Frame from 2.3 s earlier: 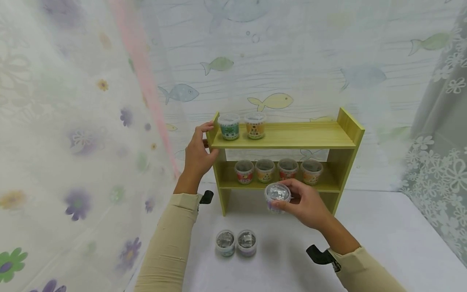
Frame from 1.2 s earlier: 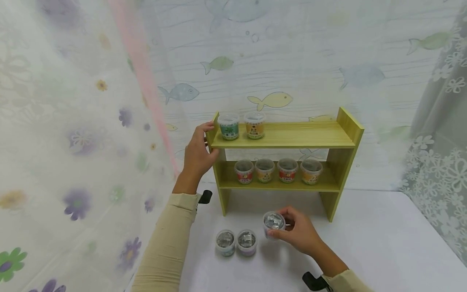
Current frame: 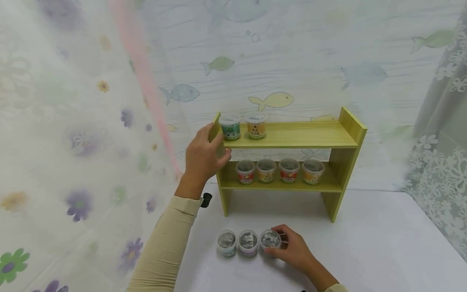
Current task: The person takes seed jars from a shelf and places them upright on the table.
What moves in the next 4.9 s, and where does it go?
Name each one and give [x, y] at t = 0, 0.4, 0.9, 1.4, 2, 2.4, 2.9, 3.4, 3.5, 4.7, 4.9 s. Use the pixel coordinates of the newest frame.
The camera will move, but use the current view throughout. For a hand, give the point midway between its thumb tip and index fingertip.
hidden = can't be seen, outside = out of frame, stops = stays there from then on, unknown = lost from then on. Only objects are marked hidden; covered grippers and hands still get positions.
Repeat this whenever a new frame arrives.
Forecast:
right hand: [266, 240] [266, 240] [267, 240] [267, 241] [266, 240] [266, 232] [263, 212] [263, 190] [263, 189] [263, 135] [264, 130]

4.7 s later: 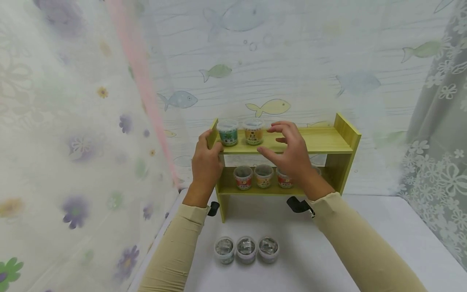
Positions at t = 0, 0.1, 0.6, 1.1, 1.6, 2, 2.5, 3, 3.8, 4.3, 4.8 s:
orange-label seed jar: [253, 133] [253, 133] [253, 133] [253, 132] [254, 132] [259, 133] [265, 135] [268, 136] [274, 139] [277, 142] [283, 144]
right hand: [261, 140] [261, 135] [257, 127] [253, 122] [252, 124] [256, 125] [262, 127] [266, 128] [271, 131] [276, 134] [282, 136]

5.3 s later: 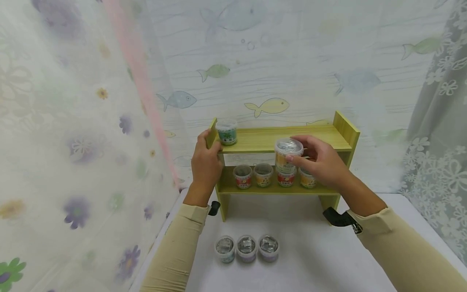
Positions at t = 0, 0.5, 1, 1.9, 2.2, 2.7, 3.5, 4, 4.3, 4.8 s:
orange-label seed jar: [288, 155] [291, 175] [295, 193] [295, 224] [295, 232] [293, 244] [291, 248] stops
right hand: [286, 148] [290, 170] [294, 188] [294, 220] [293, 229] [291, 241] [289, 245] [289, 243] [289, 237] [288, 217]

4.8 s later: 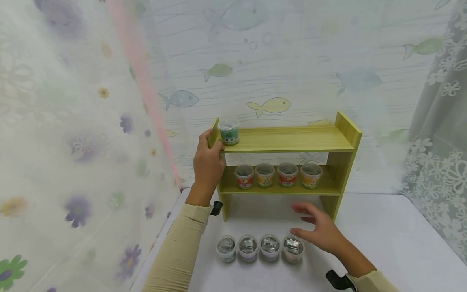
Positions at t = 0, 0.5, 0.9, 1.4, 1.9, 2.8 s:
right hand: [290, 217] [284, 197] [274, 184] [259, 170] [247, 152] [231, 128]

